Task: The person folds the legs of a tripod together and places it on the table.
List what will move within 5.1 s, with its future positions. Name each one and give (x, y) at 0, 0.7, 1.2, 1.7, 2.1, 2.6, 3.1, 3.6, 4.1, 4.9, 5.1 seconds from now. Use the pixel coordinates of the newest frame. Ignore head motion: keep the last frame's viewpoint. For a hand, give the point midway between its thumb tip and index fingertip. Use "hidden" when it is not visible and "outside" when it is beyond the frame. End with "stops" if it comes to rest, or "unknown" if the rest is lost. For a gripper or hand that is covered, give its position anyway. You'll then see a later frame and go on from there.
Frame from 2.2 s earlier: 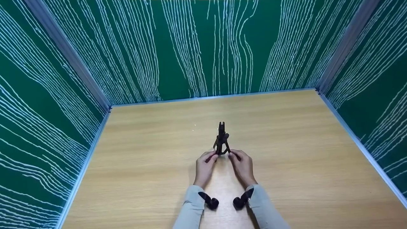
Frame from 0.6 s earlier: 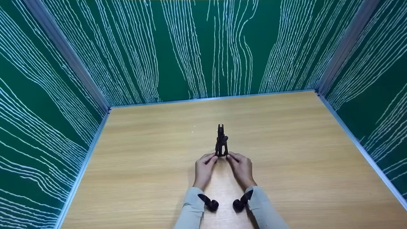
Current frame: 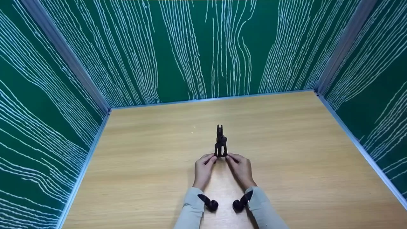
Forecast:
right hand: (235, 153) (232, 156) (231, 158) (230, 159) (230, 161) (232, 157) (237, 150) stops

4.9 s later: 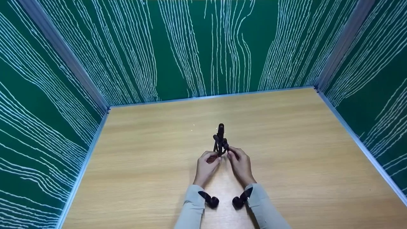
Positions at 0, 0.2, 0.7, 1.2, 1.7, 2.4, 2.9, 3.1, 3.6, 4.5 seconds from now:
left hand: (228, 155) (227, 154) (226, 153) (226, 153) (225, 153) (225, 153) (219, 141) (220, 135) (226, 126) (230, 124)

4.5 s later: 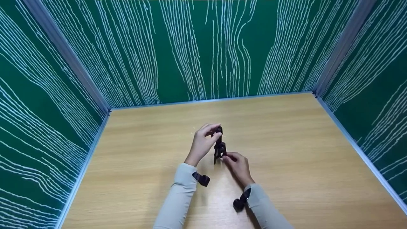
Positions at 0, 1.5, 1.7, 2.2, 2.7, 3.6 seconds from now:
small black tripod: (219, 144) (220, 143) (220, 144) (218, 149) (218, 152) (218, 152)
left hand: (230, 127) (212, 133) (209, 136) (206, 145) (206, 149) (205, 149)
right hand: (232, 154) (244, 145) stops

